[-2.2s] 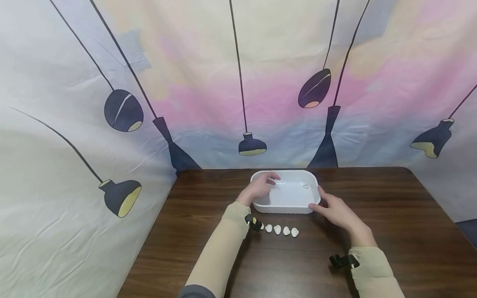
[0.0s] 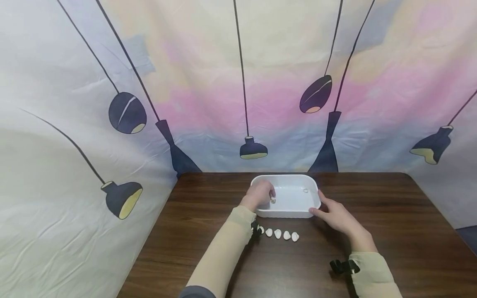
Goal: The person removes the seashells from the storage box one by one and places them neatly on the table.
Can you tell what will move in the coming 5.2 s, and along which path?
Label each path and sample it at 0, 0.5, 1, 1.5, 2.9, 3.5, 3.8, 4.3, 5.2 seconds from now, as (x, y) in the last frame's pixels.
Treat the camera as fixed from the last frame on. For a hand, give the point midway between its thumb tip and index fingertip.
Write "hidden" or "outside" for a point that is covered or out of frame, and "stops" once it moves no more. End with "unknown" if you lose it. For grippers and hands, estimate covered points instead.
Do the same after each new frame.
small white seashell: hidden hidden hidden (270, 192) (248, 219) (246, 227) stops
left hand: (264, 199) (268, 200) (267, 200) (269, 194) (243, 222) (241, 231) stops

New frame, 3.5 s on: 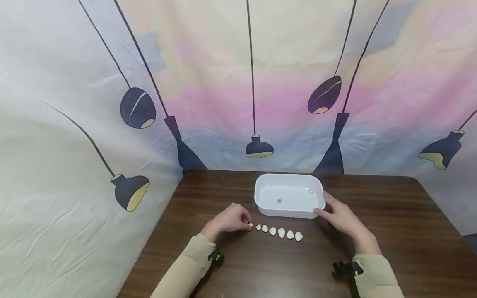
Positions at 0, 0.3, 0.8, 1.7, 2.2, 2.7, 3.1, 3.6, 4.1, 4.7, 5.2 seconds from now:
left hand: (245, 228) (247, 229) (247, 228) (247, 228) (245, 222) (250, 202) (267, 197) (274, 198) stops

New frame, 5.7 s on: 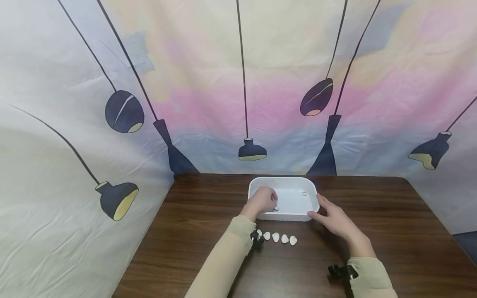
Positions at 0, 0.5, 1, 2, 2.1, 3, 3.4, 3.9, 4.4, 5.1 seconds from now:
small white and brown seashell: (276, 209) (276, 209) (276, 209) (276, 206) (276, 206) (275, 205) (276, 206) (275, 205) (275, 204) (269, 190)
left hand: (270, 203) (272, 207) (271, 207) (269, 207) (269, 208) (271, 208) (269, 208) (270, 207) (270, 207) (265, 190)

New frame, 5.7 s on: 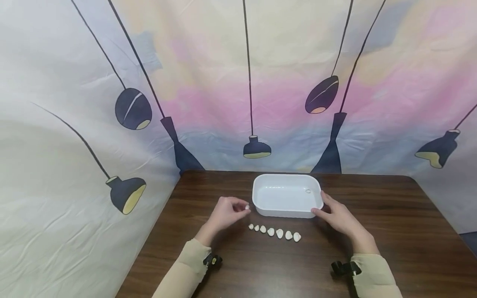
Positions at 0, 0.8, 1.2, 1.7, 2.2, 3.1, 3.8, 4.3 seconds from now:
small white and brown seashell: (247, 207) (244, 224) stops
left hand: (244, 210) (240, 228) (242, 228) (241, 229) (262, 203) (303, 194) stops

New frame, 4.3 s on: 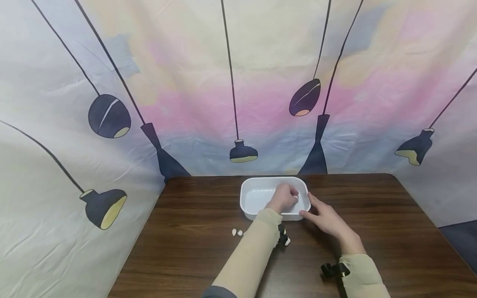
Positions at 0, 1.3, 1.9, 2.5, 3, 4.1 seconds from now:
small white seashell: (296, 196) (295, 196) (293, 192) (259, 195) (228, 218) (228, 231)
left hand: (292, 198) (291, 198) (288, 194) (255, 195) (224, 218) (223, 233)

